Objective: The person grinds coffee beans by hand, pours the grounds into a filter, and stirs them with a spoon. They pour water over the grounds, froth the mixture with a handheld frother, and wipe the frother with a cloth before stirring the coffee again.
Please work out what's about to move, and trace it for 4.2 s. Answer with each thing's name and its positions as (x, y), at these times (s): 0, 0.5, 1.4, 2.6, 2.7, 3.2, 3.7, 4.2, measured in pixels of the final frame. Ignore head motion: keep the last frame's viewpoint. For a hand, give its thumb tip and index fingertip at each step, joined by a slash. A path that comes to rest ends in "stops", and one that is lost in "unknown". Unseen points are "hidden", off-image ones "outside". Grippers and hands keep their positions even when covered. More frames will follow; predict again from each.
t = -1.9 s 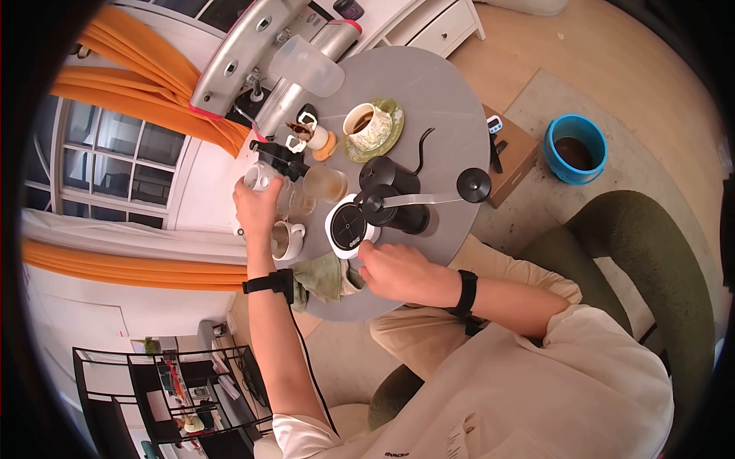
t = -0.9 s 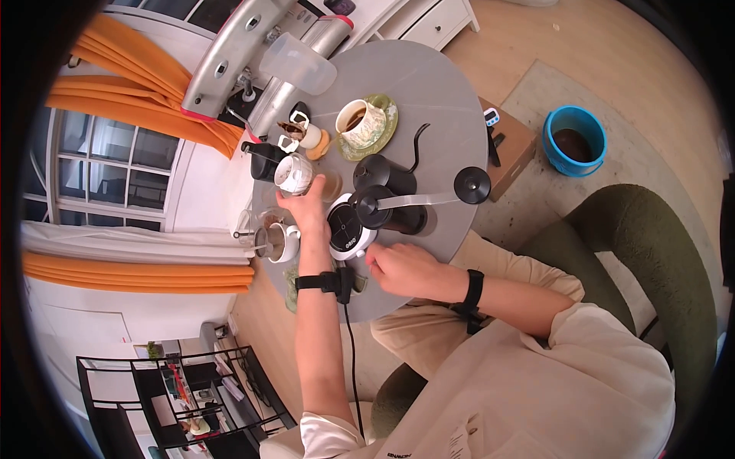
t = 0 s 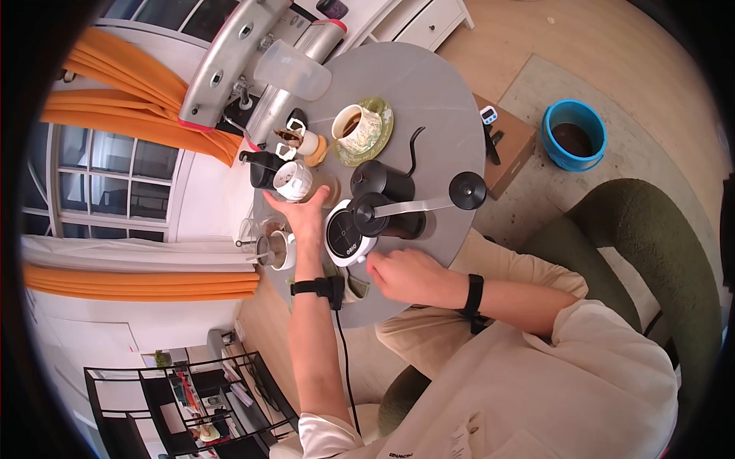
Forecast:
clear dripper with white coffee filter: (293, 180) (275, 193) (299, 231) stops
glass tumbler of pale coffee: (325, 189) (314, 198) (335, 236) stops
black hand-crank coffee grinder: (390, 218) (390, 218) (390, 218) (424, 88) (411, 92) (381, 173) stops
black gooseneck kettle: (382, 181) (382, 181) (382, 181) (385, 190) (387, 194) (401, 215) (405, 214) (425, 203)
left hand: (325, 187)/(268, 192) (314, 201)/(251, 200) (341, 249)/(281, 249) (373, 216)/(351, 198) (375, 219)/(350, 202) (413, 264)/(377, 238) (366, 333)/(358, 314) (306, 240)/(256, 227)
right hand: (380, 273)/(381, 269) (382, 276)/(381, 269) (416, 276)/(417, 251) (419, 113)/(426, 78) (408, 114)/(413, 81) (412, 206)/(413, 176) (405, 248)/(419, 208) (429, 214)/(446, 225)

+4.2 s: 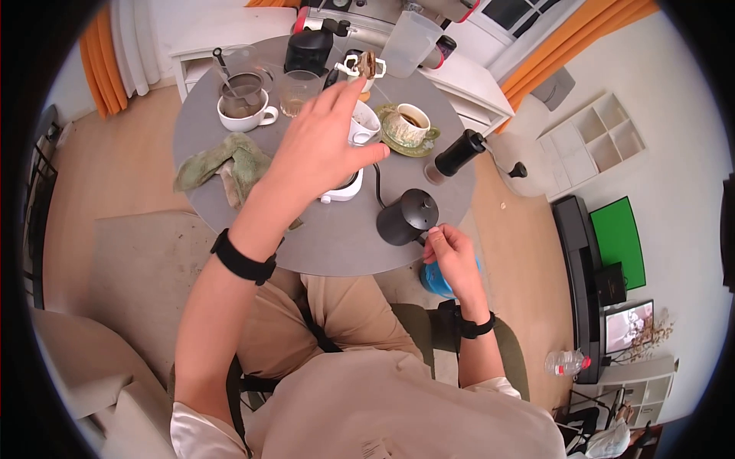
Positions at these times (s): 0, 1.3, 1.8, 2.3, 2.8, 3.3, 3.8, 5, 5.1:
black gooseneck kettle: (408, 217) (467, 157) (470, 149) (460, 140) (466, 150) (466, 143) (465, 157) (459, 142) (459, 145)
left hand: (375, 145)/(356, 80) (348, 137)/(340, 105) (345, 133)/(333, 122) (321, 154)/(314, 134) (258, 194)/(260, 187) (269, 200)/(271, 195) (277, 204)/(279, 200) (284, 214)/(287, 208) (284, 214)/(287, 208)
right hand: (431, 229)/(428, 245) (515, 145)/(518, 170) (516, 136)/(523, 163) (503, 123)/(510, 148) (507, 128)/(518, 157) (509, 122)/(518, 151) (509, 133)/(521, 164) (499, 115)/(512, 148) (500, 118)/(514, 151)

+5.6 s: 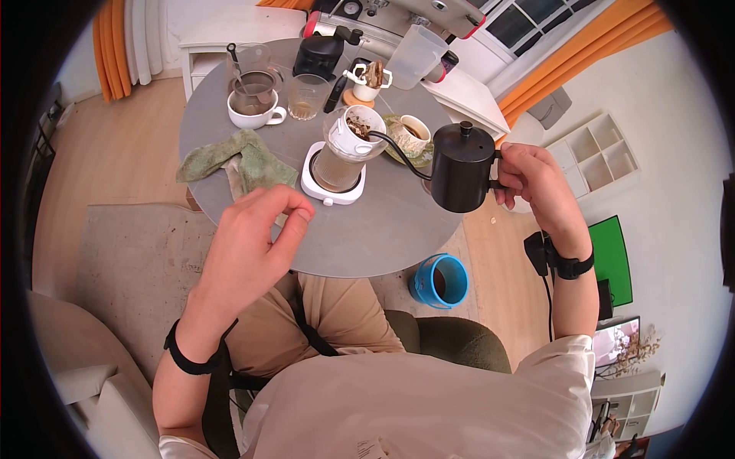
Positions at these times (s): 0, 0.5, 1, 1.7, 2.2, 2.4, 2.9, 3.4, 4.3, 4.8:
black gooseneck kettle: (462, 168) (458, 158) (457, 151) (464, 161) (463, 156) (457, 153) (456, 147) (463, 157) (456, 149) (466, 151)
right hand: (504, 142)/(517, 174) (500, 131)/(514, 166) (496, 123)/(511, 156) (507, 132)/(517, 166) (509, 126)/(518, 162) (504, 121)/(514, 158) (499, 114)/(510, 152) (507, 123)/(519, 161) (503, 112)/(512, 152) (513, 117)/(520, 155)

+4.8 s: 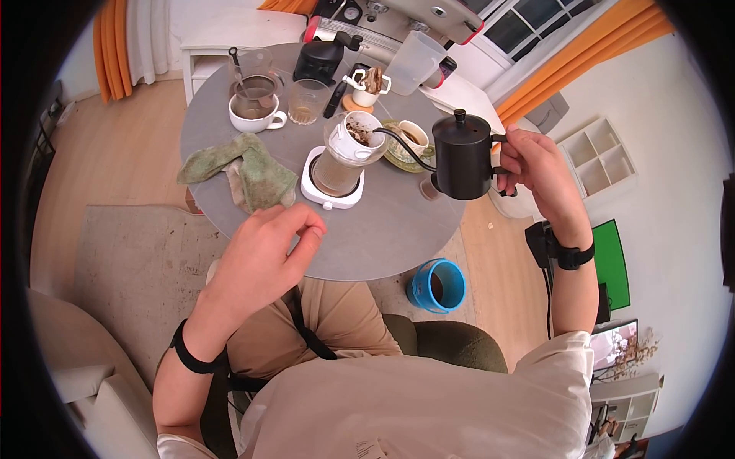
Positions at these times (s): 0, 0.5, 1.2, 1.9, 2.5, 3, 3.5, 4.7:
left hand: (314, 233)/(313, 231) (317, 236)/(316, 234) (317, 237)/(316, 234) (319, 239)/(317, 237) (321, 240)/(318, 237) (321, 240)/(319, 240) (321, 242)/(320, 241) (323, 246)/(320, 244)

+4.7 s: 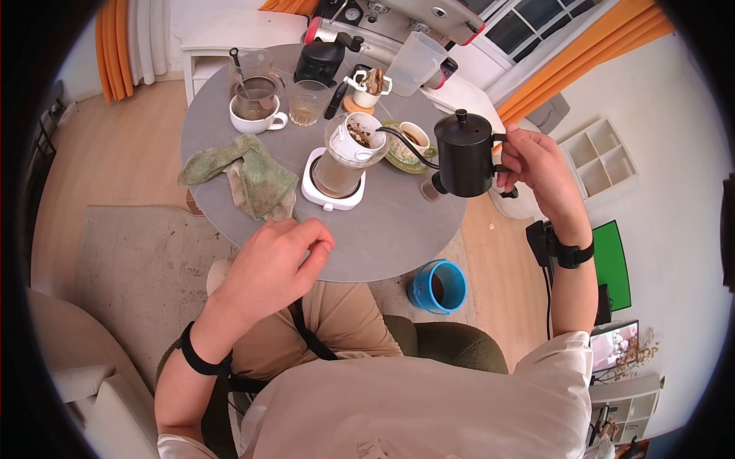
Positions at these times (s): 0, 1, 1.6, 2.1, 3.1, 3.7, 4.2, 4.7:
black gooseneck kettle: (465, 154) (452, 149) (453, 155) (458, 153) (458, 144) (458, 150) (463, 150) (451, 143)
right hand: (509, 121)/(516, 158) (495, 114)/(502, 149) (496, 121)/(505, 158) (502, 119)/(509, 158) (503, 109)/(511, 149) (503, 115)/(509, 151) (505, 117)/(514, 155) (494, 108)/(503, 145)

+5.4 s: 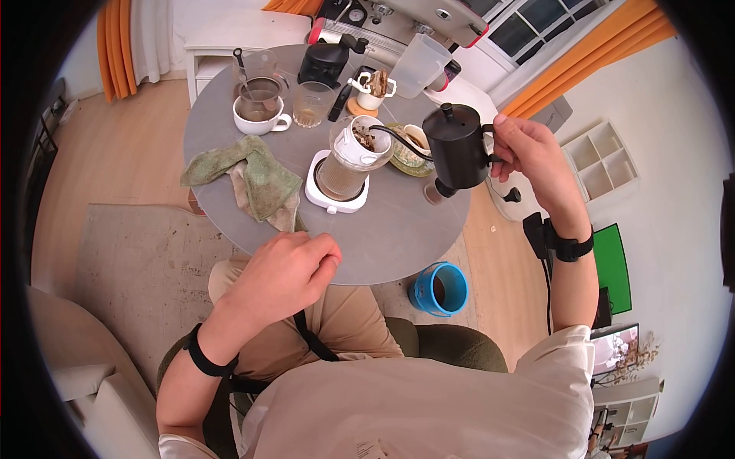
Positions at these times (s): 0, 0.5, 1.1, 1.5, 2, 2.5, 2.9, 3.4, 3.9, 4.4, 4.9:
black gooseneck kettle: (456, 146) (468, 149) (470, 152) (471, 150) (472, 149) (470, 144) (467, 143) (474, 142) (469, 131) (464, 115) (460, 125)
right hand: (496, 111)/(503, 150) (509, 118)/(512, 153) (508, 123)/(512, 156) (509, 121)/(512, 154) (513, 119)/(511, 153) (508, 121)/(505, 148) (503, 123)/(501, 148) (522, 109)/(522, 147) (508, 96)/(511, 131) (492, 72)/(501, 107) (487, 81)/(499, 117)

